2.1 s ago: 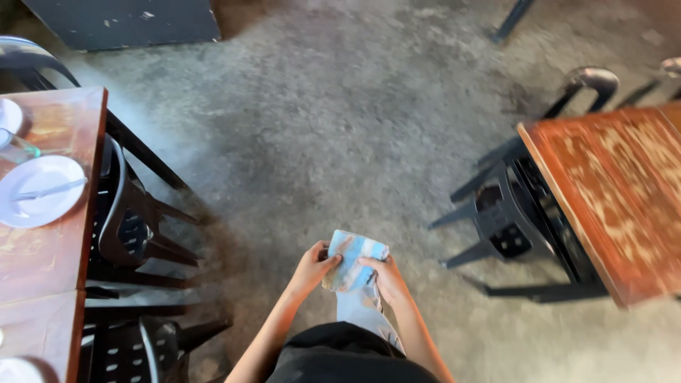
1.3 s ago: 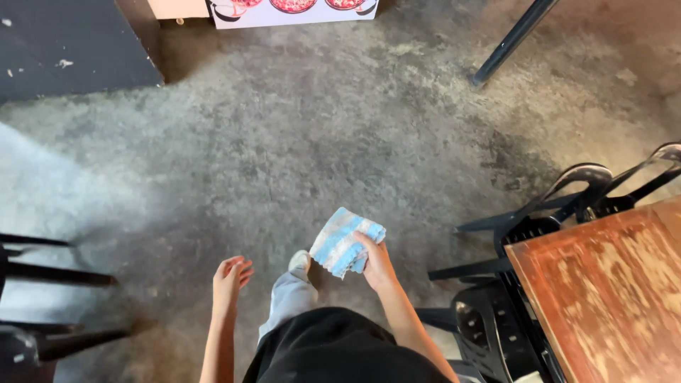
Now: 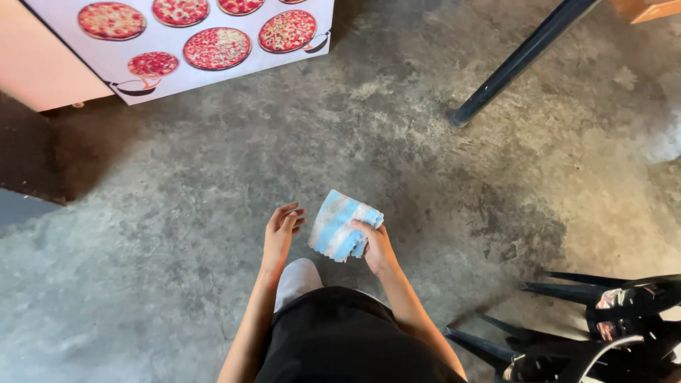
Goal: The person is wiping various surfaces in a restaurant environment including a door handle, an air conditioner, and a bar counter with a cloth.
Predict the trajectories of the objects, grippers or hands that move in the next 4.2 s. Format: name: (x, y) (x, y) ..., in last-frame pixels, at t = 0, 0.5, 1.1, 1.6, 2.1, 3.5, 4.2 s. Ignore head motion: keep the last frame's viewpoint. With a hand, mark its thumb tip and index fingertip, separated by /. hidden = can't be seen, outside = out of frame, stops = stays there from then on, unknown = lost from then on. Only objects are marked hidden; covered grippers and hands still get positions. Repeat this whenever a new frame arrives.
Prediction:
blue and white striped cloth: (344, 226) (364, 86) (404, 3) outside outside outside outside
left hand: (294, 214)/(298, 206) (323, 78)/(327, 75) outside outside outside outside outside
right hand: (349, 220)/(355, 216) (368, 76)/(372, 85) outside/(411, 6) outside outside outside outside

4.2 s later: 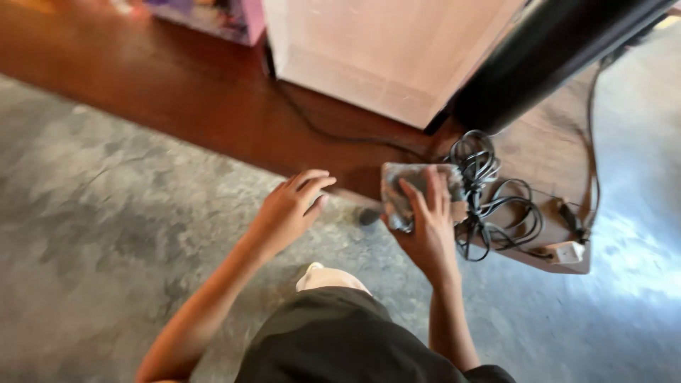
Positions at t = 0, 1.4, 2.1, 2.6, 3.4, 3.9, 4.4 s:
blue and white striped cloth: (421, 196) (362, 155) (283, 137) (228, 114) (229, 95) (186, 100) (201, 81)
black power cord: (477, 191) (464, 187) (466, 178) stops
left hand: (324, 200)/(332, 181) (353, 116)/(363, 103) (225, 97)/(231, 81) (184, 88)/(190, 67) (125, 54)/(126, 37) (122, 57)/(124, 38) (131, 67)/(136, 53)
right hand: (384, 218)/(401, 181) (320, 162)/(338, 134) (257, 151)/(270, 132) (203, 134)/(203, 107) (223, 118)/(222, 95) (184, 137)/(161, 99) (184, 109)/(171, 72)

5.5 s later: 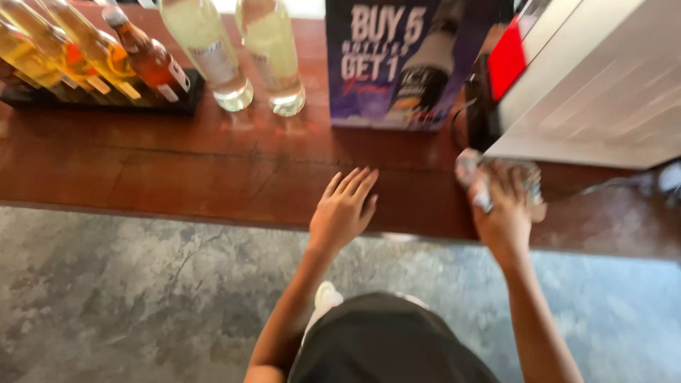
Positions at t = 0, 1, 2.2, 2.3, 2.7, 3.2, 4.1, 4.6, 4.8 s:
blue and white striped cloth: (500, 183) (353, 161) (340, 157) (376, 162) (411, 173) (319, 206) (238, 182) (216, 162) (221, 192)
left hand: (374, 197)/(376, 171) (267, 171)/(266, 160) (281, 168)/(276, 152) (282, 169)/(276, 153) (284, 167)/(260, 135) (286, 178)/(268, 144) (186, 172)/(170, 133) (167, 170)/(166, 132) (190, 173)/(182, 138)
right hand: (471, 190)/(483, 169) (348, 184)/(345, 170) (333, 185)/(328, 152) (369, 193)/(367, 153) (395, 202)/(400, 167) (325, 242)/(300, 214) (236, 205)/(229, 188) (205, 198)/(192, 167) (214, 219)/(206, 197)

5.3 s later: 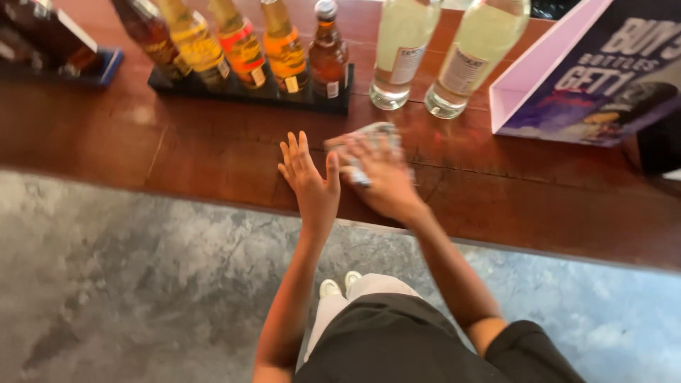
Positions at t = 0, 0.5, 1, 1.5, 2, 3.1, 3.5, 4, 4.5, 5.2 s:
blue and white striped cloth: (367, 152) (398, 206) (277, 153) (323, 184) (230, 135) (338, 151) (257, 129) (194, 154) (256, 133) (211, 151)
left hand: (336, 154)/(304, 134) (324, 169)/(303, 135) (234, 163)/(227, 132) (220, 157)/(200, 122) (166, 148)/(174, 113) (223, 157)/(212, 123) (177, 154)/(177, 129) (152, 134)/(153, 105) (166, 146)/(162, 105) (79, 134)/(84, 104)
right hand: (351, 172)/(345, 153) (403, 236)/(386, 218) (257, 180)/(256, 152) (310, 203)/(316, 184) (203, 160)/(215, 131) (312, 170)/(330, 131) (235, 142)/(250, 110) (172, 176)/(175, 149) (239, 141)/(246, 110) (199, 165)/(205, 151)

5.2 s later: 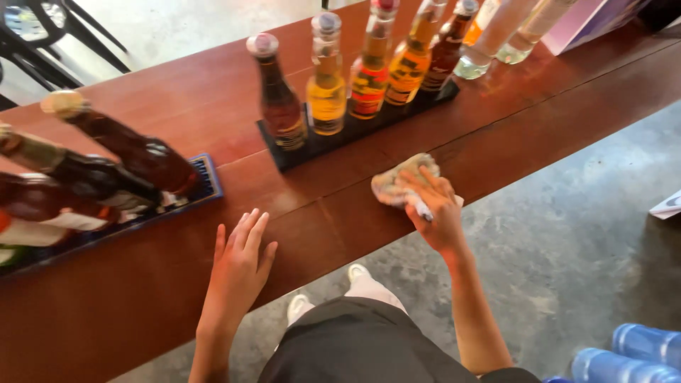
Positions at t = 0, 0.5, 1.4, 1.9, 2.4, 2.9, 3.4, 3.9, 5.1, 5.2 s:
blue and white striped cloth: (411, 184) (251, 226) (239, 233) (288, 209) (237, 289) (276, 212) (231, 265) (272, 220) (196, 238) (177, 239)
left hand: (275, 247)/(265, 215) (205, 285)/(191, 242) (191, 287)/(175, 240) (183, 283)/(157, 241) (182, 287)/(171, 246) (188, 282)/(173, 243) (176, 274)/(166, 244) (171, 283)/(158, 254) (94, 334)/(80, 303) (96, 337)/(78, 304)
right hand: (408, 202)/(399, 189) (241, 263)/(228, 233) (231, 264)/(215, 233) (273, 230)/(278, 205) (242, 324)/(217, 303) (274, 238)/(261, 209) (235, 301)/(209, 278) (255, 242)/(258, 208) (178, 249)/(186, 229) (150, 256)/(160, 226)

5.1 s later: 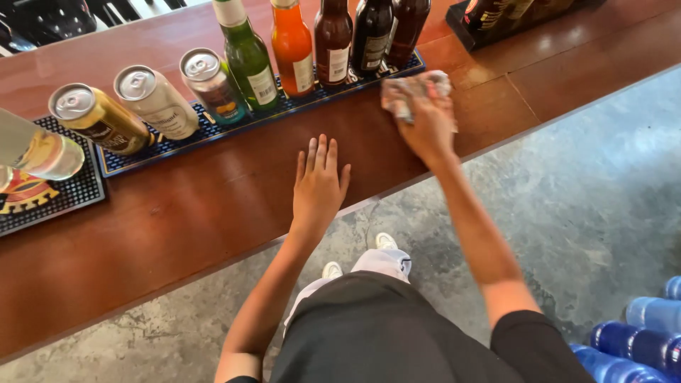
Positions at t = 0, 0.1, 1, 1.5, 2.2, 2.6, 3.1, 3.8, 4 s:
blue and white striped cloth: (416, 97) (401, 97) (397, 127) (355, 171) (306, 164) (348, 189) (290, 163) (370, 153) (338, 146)
left hand: (348, 165)/(334, 140) (347, 170)/(335, 140) (321, 166)/(309, 141) (313, 168)/(306, 144) (247, 190)/(237, 164) (246, 190)/(235, 166) (247, 193)/(236, 167) (239, 195)/(219, 175) (234, 195)/(216, 177)
right hand: (397, 108)/(404, 91) (372, 114)/(384, 87) (374, 116)/(395, 98) (333, 170)/(334, 146) (285, 164)/(283, 140) (341, 193)/(333, 175) (260, 164)/(261, 149) (360, 154)/(361, 138) (325, 137)/(328, 121)

